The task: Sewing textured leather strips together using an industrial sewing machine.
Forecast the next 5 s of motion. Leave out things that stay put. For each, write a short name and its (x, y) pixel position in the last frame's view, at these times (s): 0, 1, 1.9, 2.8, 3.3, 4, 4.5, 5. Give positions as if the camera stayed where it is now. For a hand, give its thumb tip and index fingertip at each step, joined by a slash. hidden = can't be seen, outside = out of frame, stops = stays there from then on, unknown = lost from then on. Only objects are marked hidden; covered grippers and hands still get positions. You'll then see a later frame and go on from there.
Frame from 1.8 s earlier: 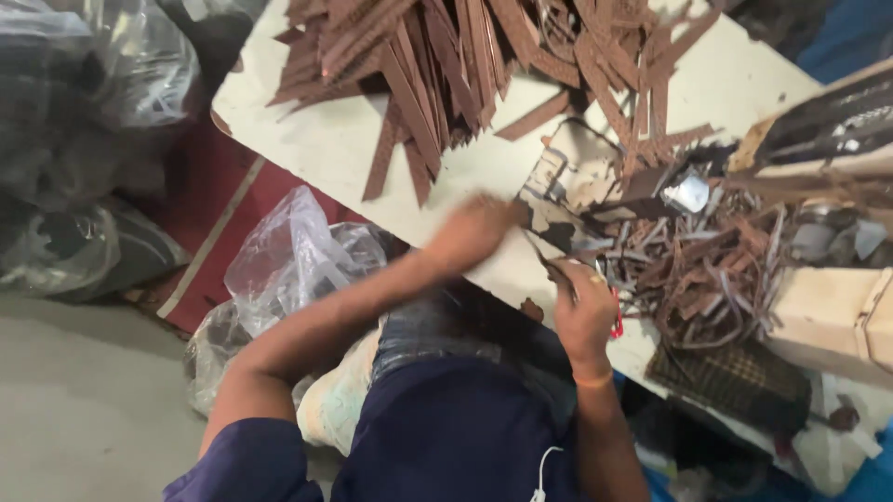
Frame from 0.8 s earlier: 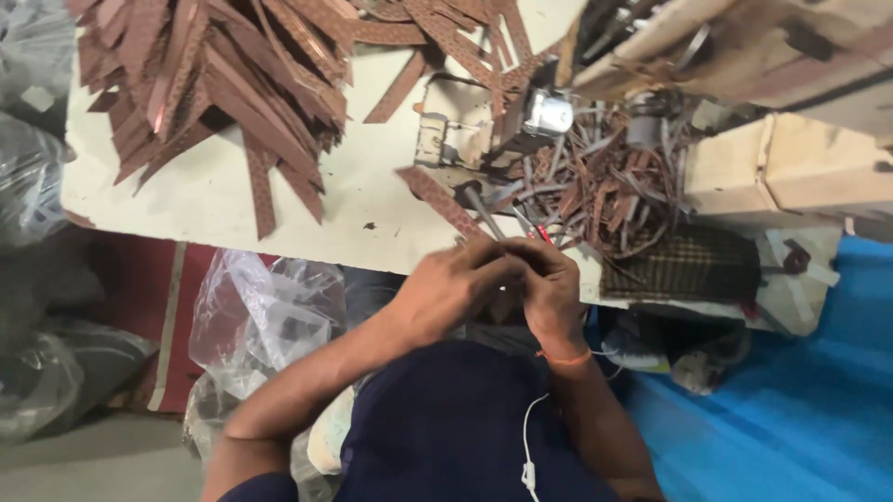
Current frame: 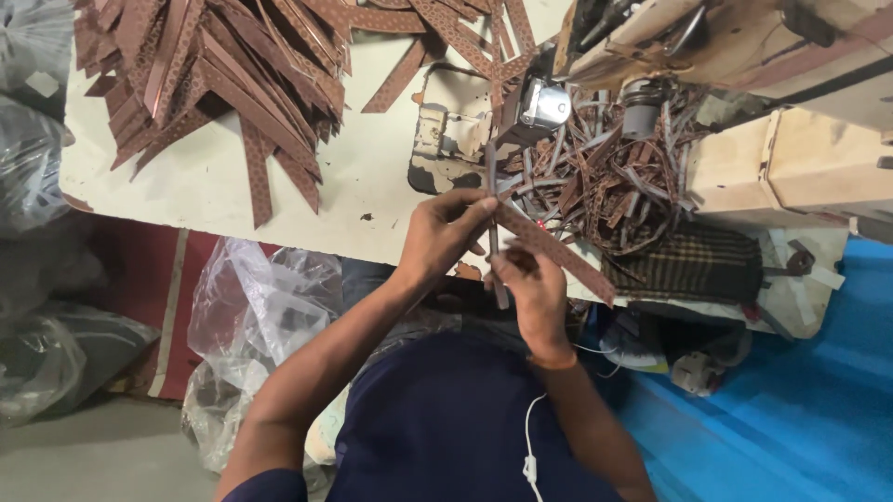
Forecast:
red thread snips: (539, 224) (539, 224) (539, 224) (539, 224) (539, 224) (539, 224) (539, 224) (534, 244)
V-shaped textured brown leather strap: (519, 227) (524, 289) (549, 224) (540, 220) (537, 148) (542, 124) (539, 117) (514, 149)
thin brown leather strip: (494, 234) (513, 248) (537, 175) (487, 247) (520, 136) (516, 134) (519, 125) (515, 110)
left hand: (489, 205)/(496, 202) (503, 268)/(495, 253) (529, 198)/(515, 169) (521, 223)/(504, 195) (526, 129)/(505, 105) (522, 126)/(510, 82) (517, 123)/(499, 90) (509, 136)/(520, 111)
right hand: (500, 263)/(498, 246) (516, 235)/(536, 222) (526, 217)/(542, 178) (503, 262)/(513, 220) (519, 169)/(537, 129) (536, 139)/(546, 103) (538, 127)/(557, 91) (549, 249)/(556, 238)

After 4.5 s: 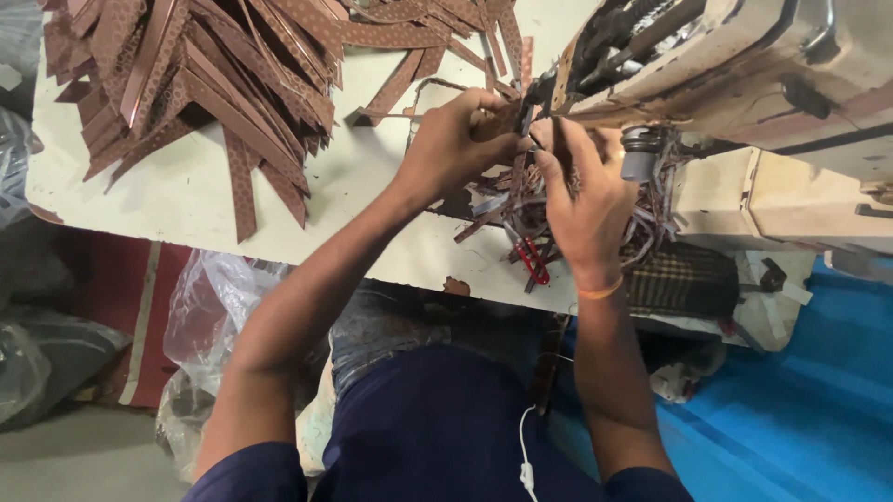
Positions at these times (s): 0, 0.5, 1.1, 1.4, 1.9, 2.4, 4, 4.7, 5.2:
red thread snips: (529, 258) (529, 258) (504, 217) (489, 192) (483, 187) (484, 229) (483, 227) (506, 265) (482, 233)
V-shaped textured brown leather strap: (541, 139) (515, 168) (529, 156) (529, 156) (529, 156) (526, 143) (493, 47) (484, 122) (484, 122)
thin brown leather strip: (522, 146) (516, 130) (519, 123) (519, 123) (519, 123) hidden hidden hidden hidden
left hand: (518, 143)/(500, 109) (510, 156)/(520, 130) (487, 143)/(469, 116) (450, 179)/(451, 158) (424, 183)/(422, 175) (501, 86)/(508, 68) (486, 48)/(482, 74) (485, 272)/(516, 238) (429, 275)/(441, 258)
right hand: (542, 151)/(561, 117) (544, 263)/(551, 252) (540, 254)/(547, 245) (499, 183)/(484, 200) (494, 179)/(478, 194) (488, 223)/(502, 195) unknown

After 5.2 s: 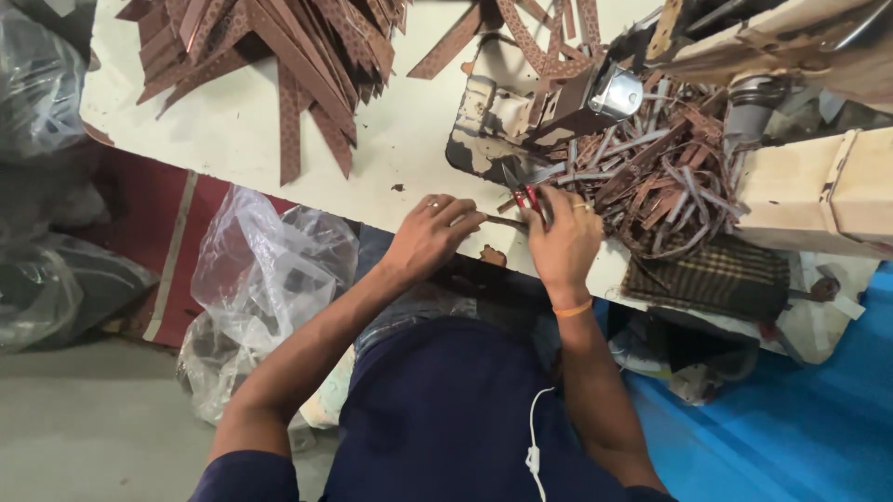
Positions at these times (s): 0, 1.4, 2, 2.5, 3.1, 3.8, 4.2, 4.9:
red thread snips: (525, 194) (561, 254) (578, 229) stops
V-shaped textured brown leather strap: hidden hidden hidden hidden (565, 249) (559, 291) (551, 290) (546, 287)
thin brown leather strip: (500, 220) (502, 226) (499, 232) (541, 215) (534, 234) (547, 249) (545, 250) (540, 244)
left hand: (465, 230)/(479, 213) (457, 230)/(466, 221) (437, 176)/(439, 179) unknown
right hand: (528, 205)/(540, 191) (547, 253)/(556, 254) (501, 224)/(496, 218) (539, 225)/(533, 218) (538, 250)/(540, 227) (551, 257)/(557, 251) (549, 251)/(557, 243) (556, 216)/(576, 212)

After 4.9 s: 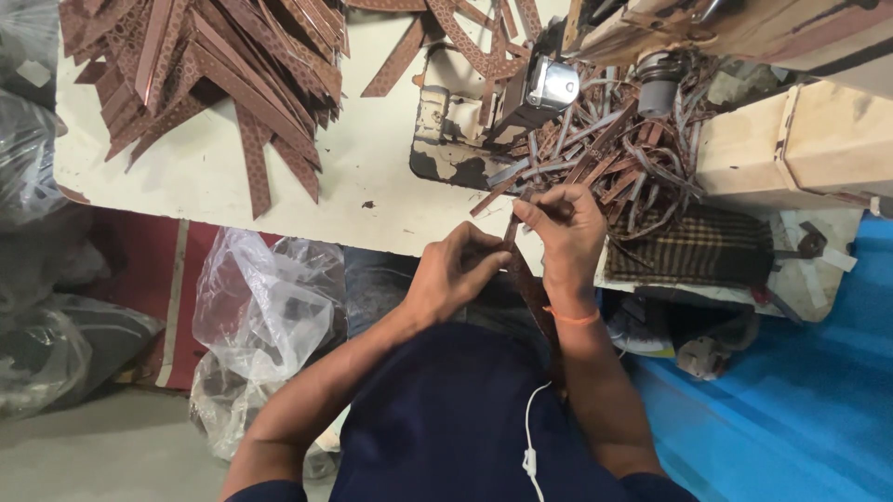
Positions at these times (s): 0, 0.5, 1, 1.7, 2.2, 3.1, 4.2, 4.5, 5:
red thread snips: (552, 216) (552, 216) (552, 216) (552, 216) (552, 216) (499, 152) (511, 204) stops
V-shaped textured brown leather strap: (525, 279) (548, 153) (549, 114) (554, 92) (551, 116) (551, 108) (528, 76) (514, 42) (524, 27)
thin brown leather strip: (511, 237) (531, 134) (529, 103) (525, 102) (520, 71) (514, 75) hidden hidden hidden
left hand: (504, 259)/(492, 247) (529, 130)/(516, 98) (525, 92)/(512, 71) (525, 83)/(520, 37) (531, 132)/(519, 75) (448, 135)/(448, 126) (514, 128)/(520, 89) (522, 114)/(517, 63) (513, 71)/(526, 52)
right hand: (524, 206)/(544, 199) (536, 167)/(549, 116) (531, 125)/(549, 81) (541, 107)/(560, 55) (619, 192)/(628, 179) (502, 129)/(482, 154) (553, 142)/(551, 79) (570, 133)/(573, 77) unknown

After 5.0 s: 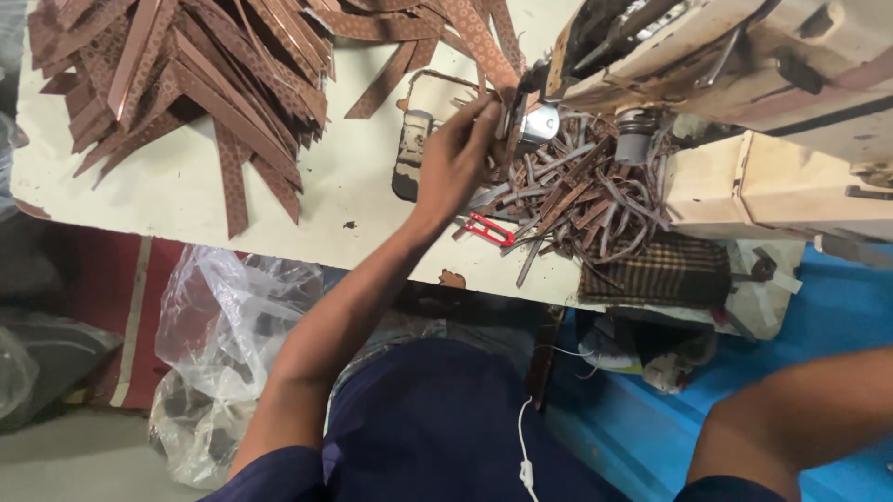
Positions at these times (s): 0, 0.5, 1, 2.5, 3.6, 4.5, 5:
red thread snips: (484, 229) (484, 229) (484, 229) (475, 232) (489, 262) (515, 246) (526, 248)
V-shaped textured brown leather strap: (502, 78) (501, 51) (485, 99) stops
thin brown leather strip: hidden hidden (669, 133) (449, 265) (442, 251) (446, 242) (442, 282)
left hand: (493, 117)/(504, 99) (482, 46)/(480, 67) (468, 208)/(475, 215) (402, 267)/(416, 246) (406, 284)/(421, 258) (405, 277)/(416, 256) (369, 217)/(373, 212)

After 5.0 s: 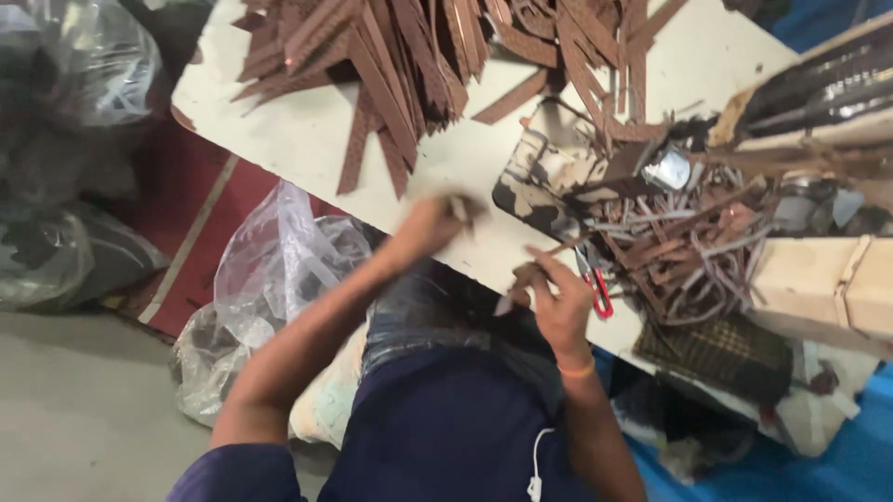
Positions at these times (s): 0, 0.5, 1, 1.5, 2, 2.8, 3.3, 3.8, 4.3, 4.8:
V-shaped textured brown leather strap: hidden hidden (564, 305) (584, 296) (588, 274) (574, 323) (575, 346) (578, 335) (646, 240) (661, 201)
thin brown leather strip: (519, 286) (574, 269) (588, 262) (551, 307) (556, 277) (578, 287) (578, 298) (581, 289) (642, 199) (645, 171)
right hand: (533, 269)/(527, 255) (571, 277)/(565, 268) (582, 280)/(573, 269) (576, 278)/(563, 265) (559, 301)/(557, 287) (586, 290)/(590, 279) (593, 282)/(617, 280) (596, 280)/(618, 270) (628, 232)/(660, 193) (643, 192)/(668, 153)

